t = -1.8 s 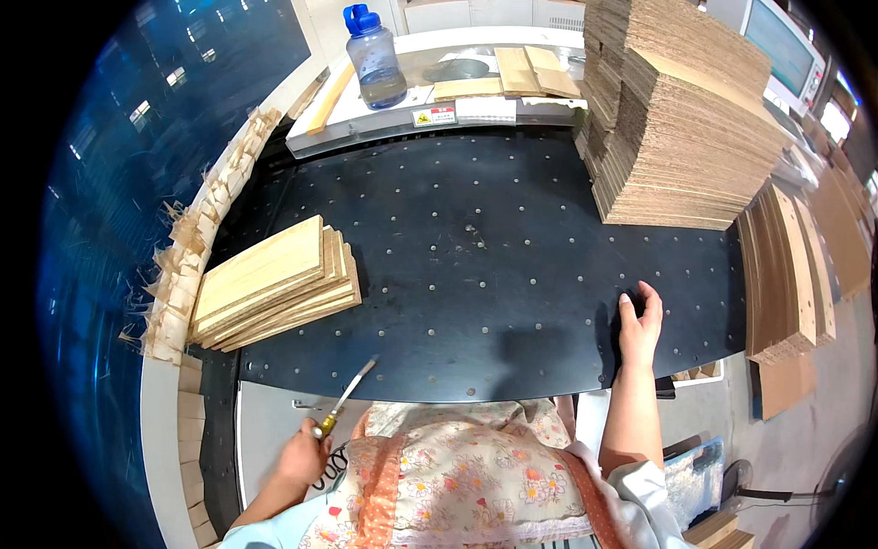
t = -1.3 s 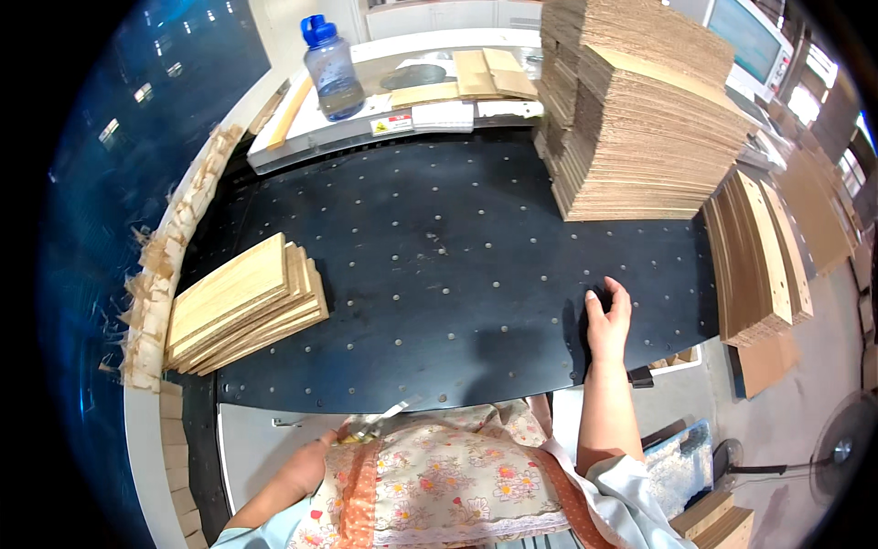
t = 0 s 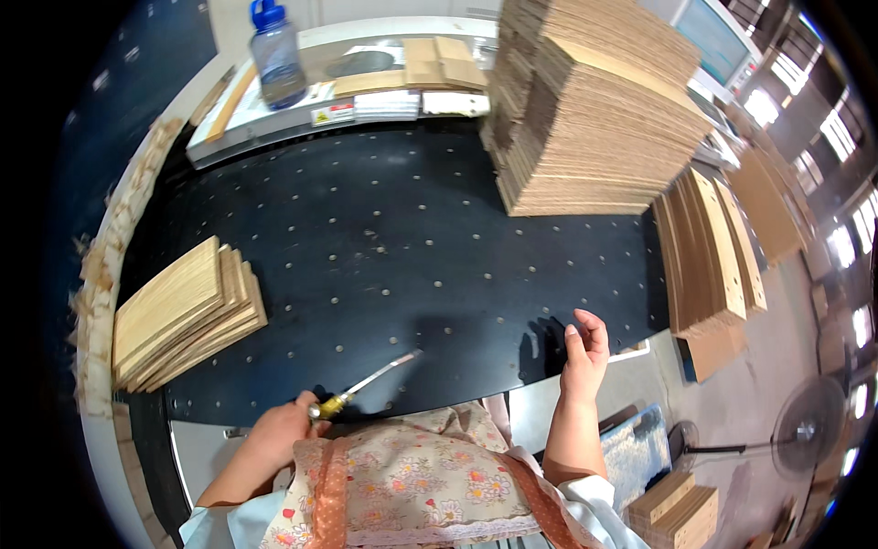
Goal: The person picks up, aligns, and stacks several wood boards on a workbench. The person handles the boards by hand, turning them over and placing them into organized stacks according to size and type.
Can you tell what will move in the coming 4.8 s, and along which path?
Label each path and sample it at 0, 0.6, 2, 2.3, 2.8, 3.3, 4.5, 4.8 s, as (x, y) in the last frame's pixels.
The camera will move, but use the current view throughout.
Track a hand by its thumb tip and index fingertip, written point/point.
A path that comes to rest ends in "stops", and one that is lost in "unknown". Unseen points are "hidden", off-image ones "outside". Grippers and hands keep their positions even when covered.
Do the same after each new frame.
yellow air blow gun: (342, 401) (249, 439) (247, 440) (247, 440) (247, 440) (247, 440) hidden hidden
pair of plain light wood boards: (167, 298) (167, 298) (167, 298) (167, 298) (174, 300) (253, 201) (283, 219) (283, 218)
left hand: (322, 425)/(309, 407) (254, 469)/(245, 462) (299, 459)/(304, 468) (203, 396)/(185, 366) (181, 347)/(175, 261) (255, 263)/(266, 142) (279, 257)/(289, 190) (277, 257)/(290, 189)
right hand: (569, 331)/(577, 315) (458, 298)/(456, 287) (417, 264)/(415, 254) (393, 255)/(390, 248) (393, 248)/(391, 242) (393, 250)/(391, 244) (375, 279)/(373, 269) (374, 278)/(371, 268)

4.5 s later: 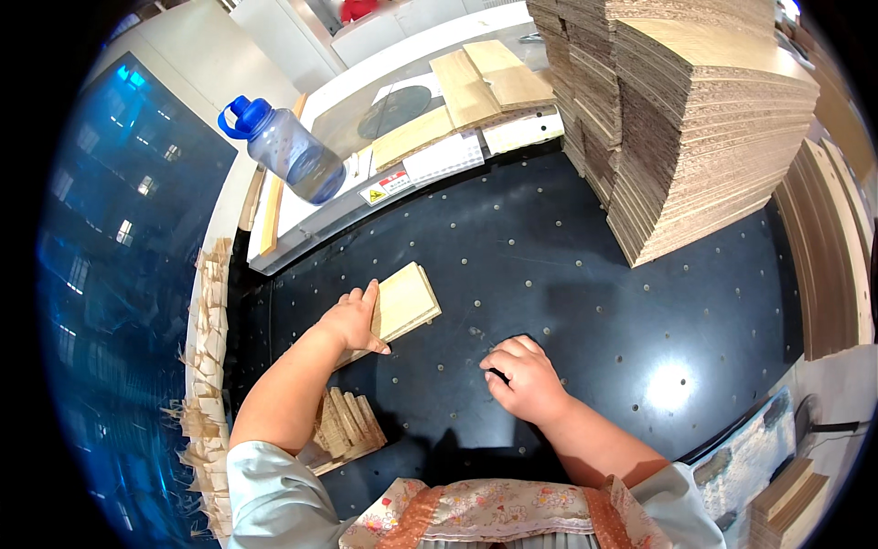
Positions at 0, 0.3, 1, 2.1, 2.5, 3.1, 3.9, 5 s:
pair of plain light wood boards: (376, 316) (375, 315) (358, 327) stops
left hand: (383, 356)/(372, 281) (381, 357)/(373, 279) (337, 351)/(316, 277) (343, 369)/(337, 306) (341, 368)/(336, 306) (344, 368)/(340, 305) stops

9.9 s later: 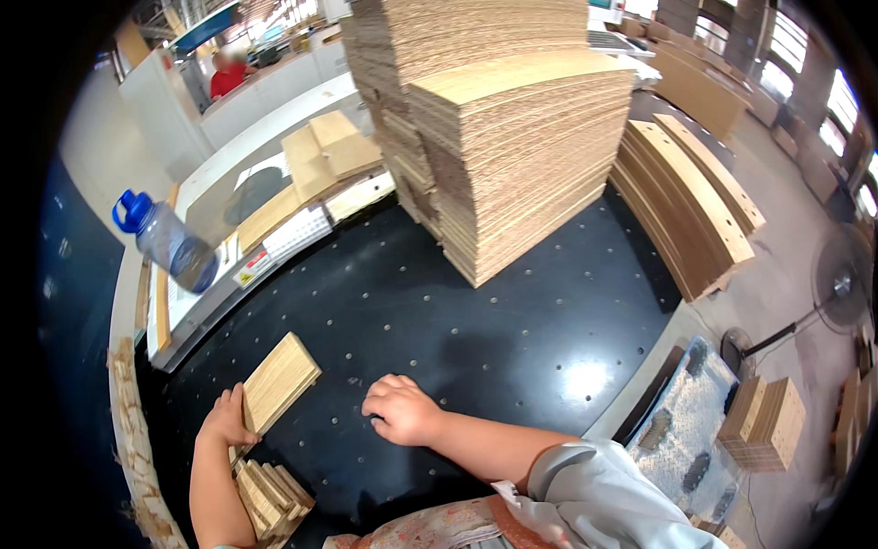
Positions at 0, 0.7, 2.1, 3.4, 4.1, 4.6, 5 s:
pair of plain light wood boards: (263, 394) (264, 397) (263, 403) (248, 424) (223, 373) (241, 373) (239, 373)
light wood boards with drilled holes: hidden hidden (274, 289) (267, 317) (377, 381) (366, 388) (359, 391)
left hand: (257, 446)/(237, 384) (258, 445)/(239, 384) (264, 441)/(245, 383) (254, 454)/(240, 408) (228, 408)/(214, 352) (247, 401)/(230, 350) (246, 395)/(229, 348)
right hand: (379, 422)/(369, 413) (381, 422)/(372, 412) (386, 417)/(378, 409) (308, 331)/(287, 287) (457, 381)/(400, 340) (325, 429)/(293, 416) (309, 420)/(288, 396)

